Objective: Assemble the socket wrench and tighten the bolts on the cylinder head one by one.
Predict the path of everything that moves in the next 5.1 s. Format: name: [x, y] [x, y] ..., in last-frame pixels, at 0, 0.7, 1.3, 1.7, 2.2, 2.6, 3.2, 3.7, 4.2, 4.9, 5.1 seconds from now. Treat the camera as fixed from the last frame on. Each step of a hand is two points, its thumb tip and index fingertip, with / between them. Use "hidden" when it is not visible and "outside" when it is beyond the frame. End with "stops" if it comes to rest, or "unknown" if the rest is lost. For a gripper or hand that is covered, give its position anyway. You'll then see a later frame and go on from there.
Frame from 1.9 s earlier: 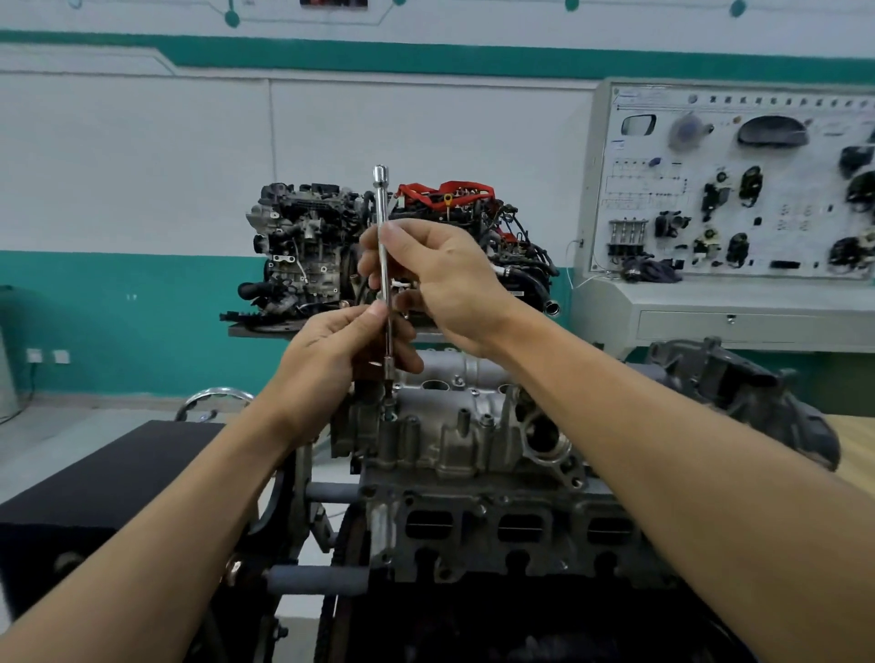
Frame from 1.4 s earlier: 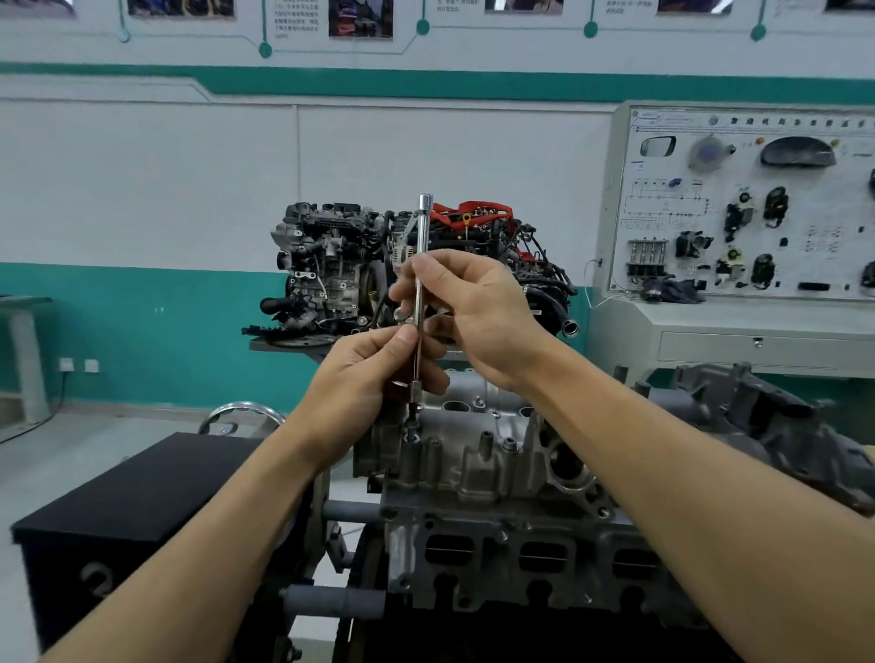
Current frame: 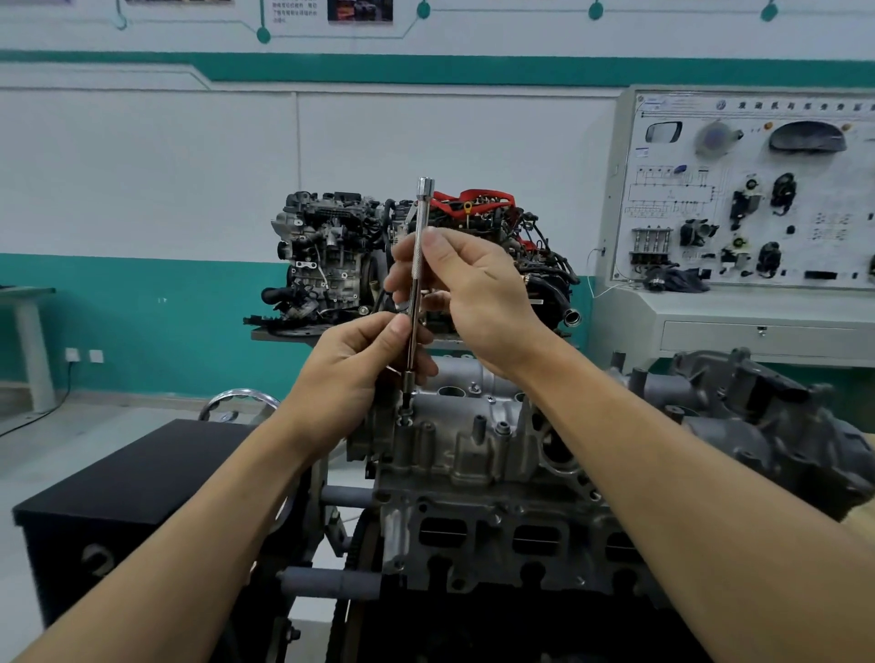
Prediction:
chrome socket extension bar with bit: [416, 290] [417, 291] [409, 292] [408, 294] [408, 293] [405, 291] [409, 295] [410, 293] [410, 308] stops
left hand: [410, 313]/[434, 339] [420, 330]/[424, 347] [405, 311]/[427, 345] [411, 315]/[434, 347] [411, 323]/[435, 347] [411, 321]/[430, 353] [400, 311]/[429, 353] [425, 330]/[424, 362] [424, 364]/[424, 356] [413, 396]/[436, 359] [408, 390]/[425, 366]
right hand: [428, 233]/[396, 264] [397, 254]/[410, 260] [419, 251]/[394, 258] [403, 261]/[397, 266] [399, 266]/[392, 268] [406, 261]/[391, 274] [410, 259]/[388, 279] [398, 262]/[394, 292] [412, 268]/[412, 303] [409, 269]/[401, 300] [404, 259]/[400, 292]

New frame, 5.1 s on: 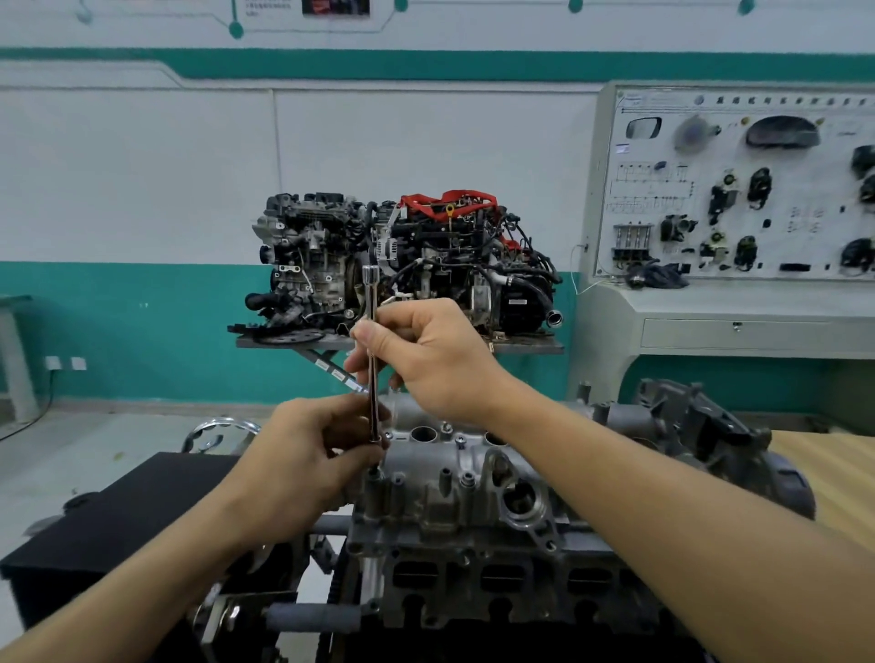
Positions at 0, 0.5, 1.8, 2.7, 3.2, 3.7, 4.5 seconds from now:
chrome socket extension bar with bit: [373, 369] [403, 282] [401, 310] stops
left hand: [377, 448]/[392, 426] [405, 358]/[407, 341] [412, 334]/[419, 337] [405, 322]/[419, 329] [403, 320]/[410, 332] [401, 319]/[411, 327] [408, 325]/[410, 328]
right hand: [368, 328]/[366, 358] [397, 248]/[382, 269] [395, 279]/[390, 295] [397, 272]/[391, 284] [396, 276]/[395, 289] [393, 281]/[389, 290] [391, 284]/[401, 289]

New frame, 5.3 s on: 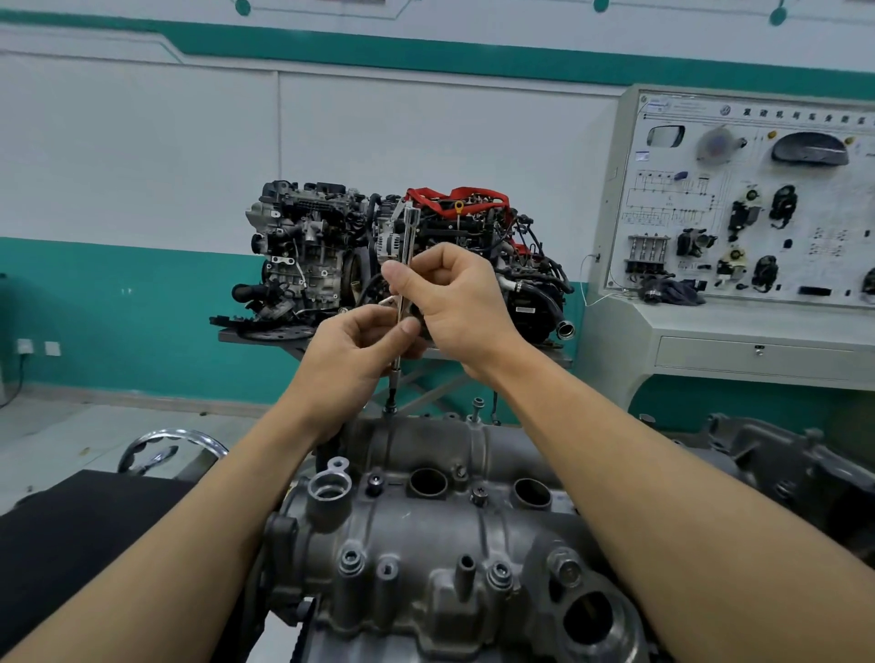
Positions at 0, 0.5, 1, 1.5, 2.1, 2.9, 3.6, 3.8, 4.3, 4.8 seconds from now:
chrome socket extension bar with bit: [401, 308] [401, 310] [397, 306] [395, 306] [398, 309] [399, 312] [401, 312] [398, 313] [394, 312] [477, 273]
left hand: [411, 318]/[417, 329] [405, 317]/[412, 328] [405, 315]/[410, 326] [396, 313]/[413, 327] [393, 311]/[418, 326] [393, 317]/[415, 330] [403, 381]/[404, 378] [399, 380]/[405, 377] [394, 379]/[406, 376] [477, 350]/[471, 350]
right hand: [391, 267]/[403, 277] [386, 266]/[399, 280] [390, 260]/[390, 273] [400, 261]/[385, 275] [401, 267]/[390, 282] [397, 265]/[392, 292] [399, 262]/[403, 306] [398, 274]/[388, 298] [390, 274]/[383, 298] [470, 228]/[454, 259]

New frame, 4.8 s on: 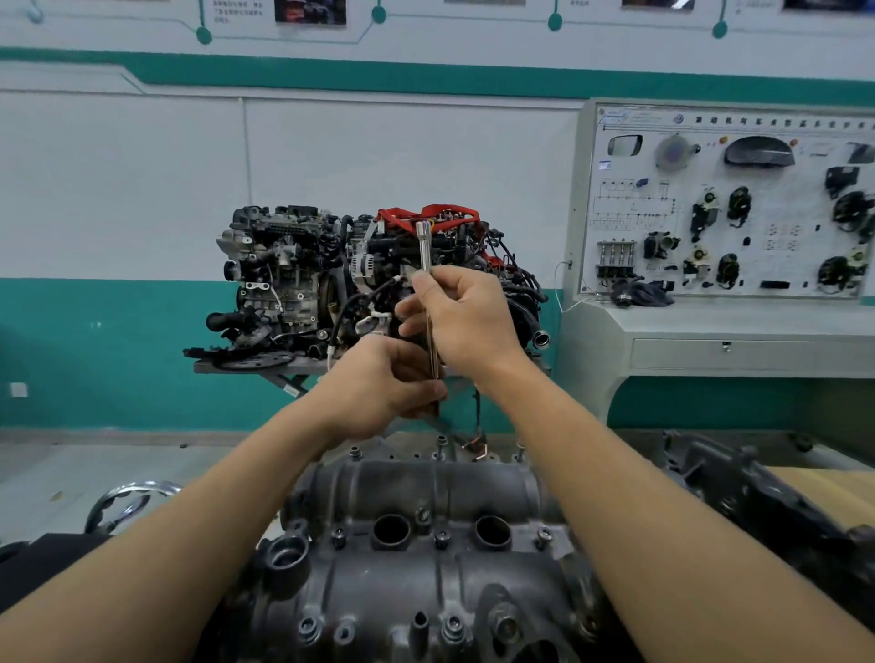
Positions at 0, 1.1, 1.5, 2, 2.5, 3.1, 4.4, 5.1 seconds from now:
chrome socket extension bar with bit: [431, 317] [435, 351] [446, 351] stops
left hand: [436, 391]/[430, 391] [451, 377]/[444, 391] [453, 369]/[458, 392] [460, 363]/[452, 370] [469, 364]/[453, 371] [449, 367]/[462, 366] [469, 379]/[458, 370] [458, 371]/[450, 379]
right hand: [421, 275]/[407, 306] [413, 317]/[426, 321] [456, 307]/[436, 316] [435, 322]/[439, 314] [437, 313]/[446, 325] [441, 311]/[436, 308] [430, 329]/[452, 329] [437, 318]/[449, 325]

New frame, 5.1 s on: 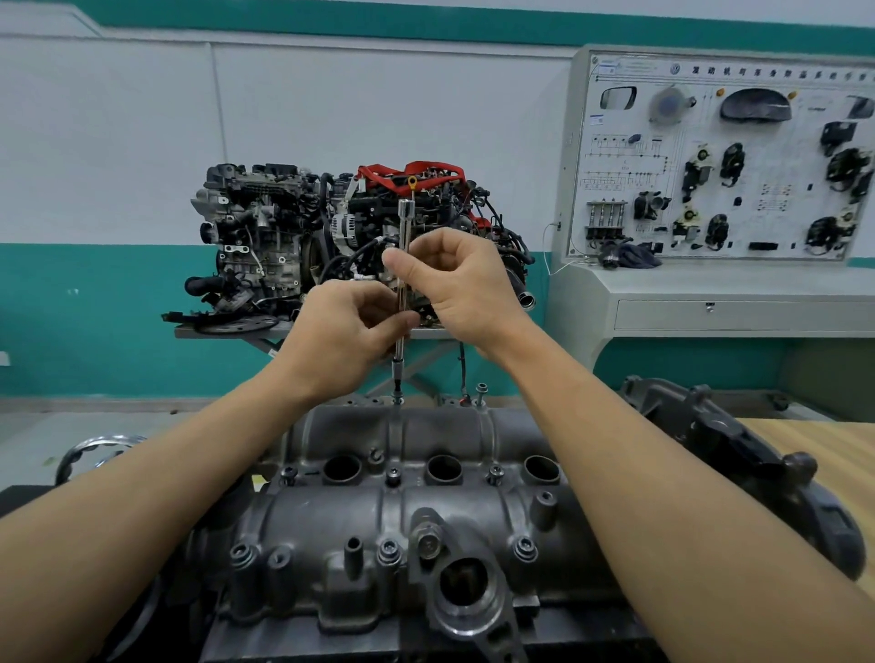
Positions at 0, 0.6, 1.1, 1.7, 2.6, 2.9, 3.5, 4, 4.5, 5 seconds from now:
chrome socket extension bar with bit: [402, 298] [398, 299] [404, 298] [407, 299] [402, 300] [404, 300] [397, 303] [400, 303] [502, 292] [502, 291]
left hand: [414, 312]/[406, 321] [407, 321]/[426, 320] [412, 327]/[426, 332] [420, 325]/[411, 335] [405, 325]/[419, 336] [424, 322]/[413, 320] [411, 322]/[407, 339] [406, 331]/[410, 343] [505, 323]/[500, 336] [506, 325]/[498, 335]
right hand: [390, 256]/[403, 264] [398, 259]/[385, 267] [393, 262]/[392, 282] [385, 263]/[403, 284] [398, 264]/[388, 270] [379, 265]/[405, 272] [391, 260]/[392, 288] [392, 246]/[397, 280] [497, 235]/[501, 277] [500, 242]/[494, 270]

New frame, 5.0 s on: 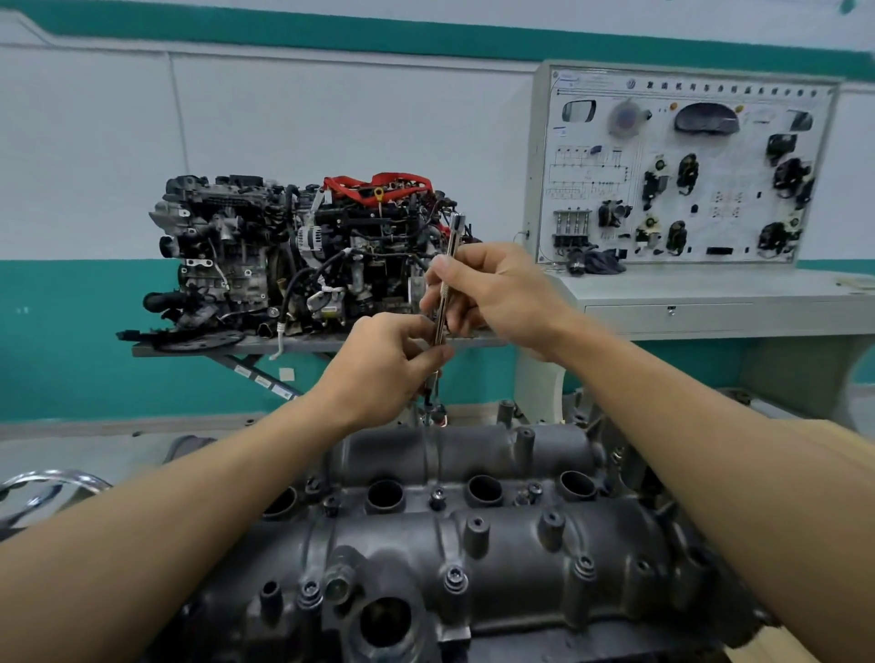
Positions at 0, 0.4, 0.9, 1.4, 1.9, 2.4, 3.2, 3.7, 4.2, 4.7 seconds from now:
left hand: [450, 344]/[442, 353] [460, 349]/[439, 361] [434, 322]/[445, 335] [449, 338]/[462, 336] [456, 337]/[441, 339] [451, 335]/[442, 339] [465, 345]/[447, 343] [449, 335]/[436, 348] [440, 330]/[439, 354] [436, 328]/[446, 345]
right hand: [437, 262]/[432, 290] [442, 276]/[433, 287] [435, 267]/[431, 281] [423, 285]/[427, 275] [417, 289]/[449, 292] [419, 282]/[446, 281] [420, 283]/[444, 289] [416, 286]/[440, 291] [420, 281]/[418, 285] [426, 287]/[417, 293]

